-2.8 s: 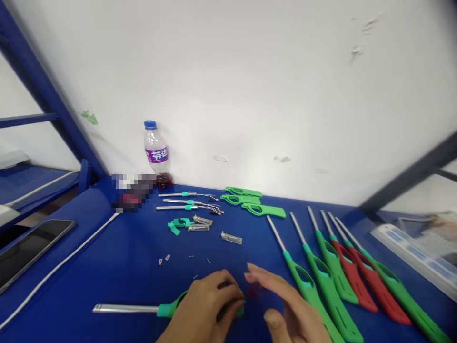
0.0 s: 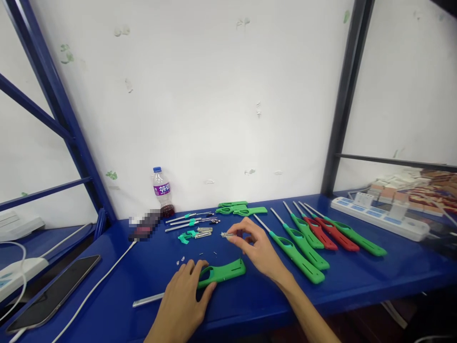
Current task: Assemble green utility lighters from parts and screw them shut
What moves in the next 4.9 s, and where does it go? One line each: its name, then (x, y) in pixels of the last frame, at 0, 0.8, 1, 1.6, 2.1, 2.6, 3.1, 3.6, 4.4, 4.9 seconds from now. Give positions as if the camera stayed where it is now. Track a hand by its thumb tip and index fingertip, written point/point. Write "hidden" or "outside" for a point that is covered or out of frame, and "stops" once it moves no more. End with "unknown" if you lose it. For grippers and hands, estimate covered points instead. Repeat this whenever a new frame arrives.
green utility lighter: (206, 277) (207, 277) (208, 277) (209, 276) (209, 277) (210, 277) (211, 277) (206, 281) (201, 259) (228, 231)
small screwdriver with red and purple handle: (242, 243) (241, 241) (243, 240) (244, 240) (243, 241) (248, 237) (242, 236) (226, 243) stops
left hand: (212, 280)/(211, 268) (213, 280)/(212, 270) (213, 280)/(215, 269) (213, 280)/(212, 283) (213, 281)/(213, 282) (212, 281)/(213, 283) (213, 281)/(213, 284) (201, 274)/(205, 268) (167, 266)/(173, 253) (181, 267)/(188, 276)
right hand: (230, 237)/(227, 235) (239, 229)/(228, 218) (237, 229)/(232, 223) (236, 229)/(234, 226) (237, 229)/(234, 225) (245, 222)/(240, 220) (243, 227)/(249, 230) (216, 261)/(215, 268) (203, 266)/(196, 257) (229, 247)/(223, 241)

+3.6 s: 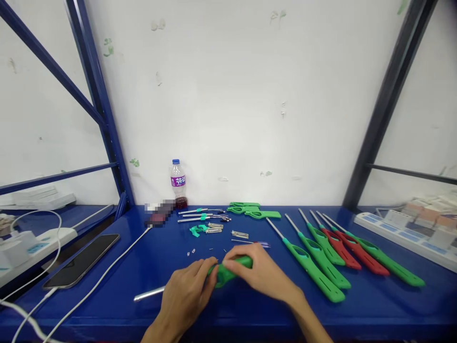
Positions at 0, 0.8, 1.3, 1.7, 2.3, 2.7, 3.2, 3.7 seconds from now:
green utility lighter: (216, 275) (209, 254) (243, 229) (243, 230) (249, 228) (253, 229) (401, 241) (396, 251)
left hand: (212, 267)/(216, 262) (181, 253)/(188, 242) (193, 256)/(198, 266) (194, 258)/(198, 269) (196, 258)/(199, 268) (197, 259)/(200, 268) (199, 261)/(201, 269) (201, 262)/(202, 268)
right hand: (229, 257)/(226, 264) (217, 260)/(209, 250) (241, 246)/(236, 239) (242, 249)/(233, 241) (245, 249)/(235, 233) (246, 248)/(235, 235) (381, 241)/(374, 230) (365, 240)/(360, 240)

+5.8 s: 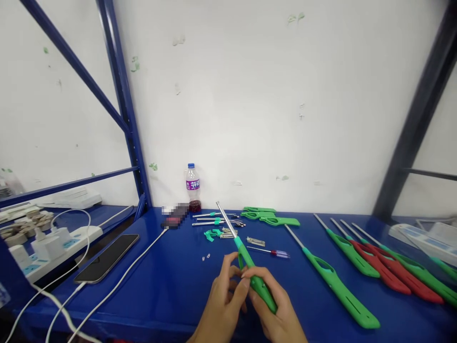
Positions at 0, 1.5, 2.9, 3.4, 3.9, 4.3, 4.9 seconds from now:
green utility lighter: (249, 266) (240, 274) (239, 274) (238, 273) (325, 237) (336, 251) (332, 249)
left hand: (247, 274)/(242, 257) (235, 272)/(237, 262) (242, 272)/(247, 276) (239, 270)/(247, 278) (243, 266)/(252, 287) (249, 271)/(257, 298) (253, 279)/(256, 305)
right hand: (249, 284)/(242, 278) (239, 301)/(236, 310) (242, 300)/(237, 310) unknown

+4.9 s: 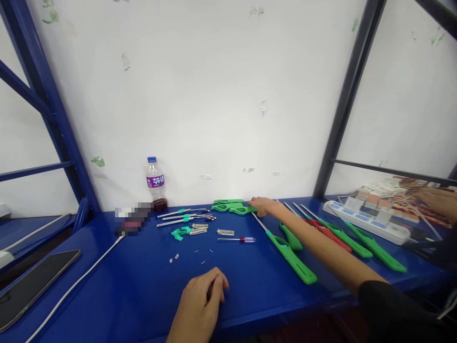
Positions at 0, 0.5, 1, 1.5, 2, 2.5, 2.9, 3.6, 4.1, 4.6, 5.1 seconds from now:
green lighter shell half: (247, 211) (251, 201) (242, 271) (241, 270) (241, 273) (246, 279) (245, 285) (246, 288) stops
green lighter shell half: (247, 209) (251, 198) (244, 261) (239, 221) stops
metal nozzle tube with teal collar and wires: (186, 219) (186, 219) (186, 219) (185, 216) (204, 283) (203, 285) (205, 299) (202, 292) (206, 293) (206, 297) (204, 298)
left hand: (222, 273)/(226, 297) (205, 261)/(211, 277) (184, 222)/(182, 217) (179, 220)/(179, 221) (194, 289)/(202, 289) (190, 292)/(203, 273) (200, 301)/(206, 291) (197, 295)/(206, 283) (186, 297)/(212, 286) (188, 292)/(216, 289) (203, 300)/(212, 288)
right hand: (250, 215)/(248, 209) (258, 206)/(255, 199) (256, 271)/(245, 256) (238, 235)/(235, 229) (246, 283)/(242, 268) (249, 285)/(245, 256) (248, 299)/(239, 261) (247, 300)/(242, 286) (248, 299)/(246, 282) (249, 299)/(248, 286) (249, 298)/(252, 291)

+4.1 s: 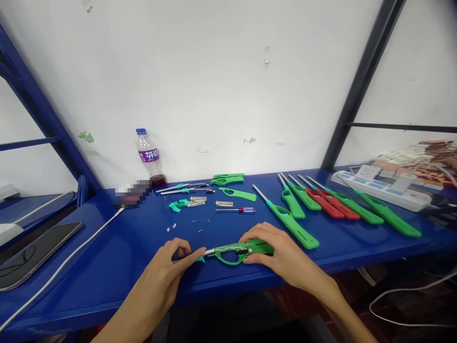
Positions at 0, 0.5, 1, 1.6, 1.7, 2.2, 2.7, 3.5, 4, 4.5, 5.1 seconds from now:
teal plastic trigger: hidden hidden hidden hidden hidden hidden hidden hidden hidden (167, 201) (205, 226)
left hand: (181, 260)/(207, 251) (182, 255)/(210, 252) (197, 262)/(207, 252) (191, 261)/(213, 253) (191, 260)/(213, 253) (178, 236)/(188, 234) (173, 205)/(179, 204) (187, 205)/(189, 207) (182, 202)/(176, 202) (179, 201)/(172, 206) (204, 227)/(214, 227)
right hand: (244, 261)/(241, 247) (244, 261)/(244, 250) (244, 261)/(248, 254) (244, 255)/(251, 262) (244, 256)/(251, 263) (242, 254)/(248, 260) (243, 256)/(248, 261) (244, 257)/(248, 260) (243, 256)/(246, 258) stops

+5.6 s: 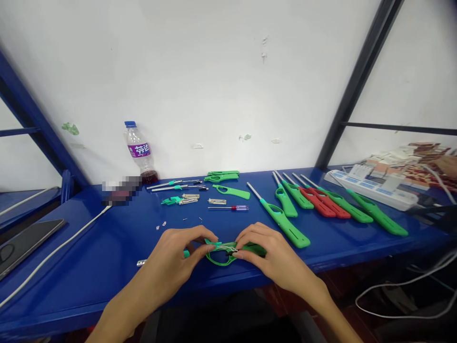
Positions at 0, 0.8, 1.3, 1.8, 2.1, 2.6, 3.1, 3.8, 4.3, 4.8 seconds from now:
green lighter shell half: (233, 251) (236, 253) (237, 253) (237, 253) (238, 252) (238, 254) (238, 251) (240, 250) stops
teal plastic trigger: (214, 244) (223, 257) (224, 254) (228, 253) (229, 251) (228, 251) (226, 247) (229, 246) stops
left hand: (216, 244)/(220, 246) (212, 251)/(216, 259) (213, 250)/(213, 259) (217, 249)/(219, 256) (217, 250)/(221, 255) (215, 246)/(218, 252) (211, 244)/(217, 248) (208, 243)/(222, 243) (208, 247)/(223, 248) (217, 252)/(222, 251)
right hand: (235, 255)/(236, 254) (238, 248)/(237, 252) (239, 250)/(238, 253) (237, 251)/(239, 254) (236, 248)/(240, 246) (235, 250)/(239, 252) (236, 252)/(238, 253) (240, 253)/(239, 255) (241, 251)/(238, 254) (243, 248)/(239, 256)

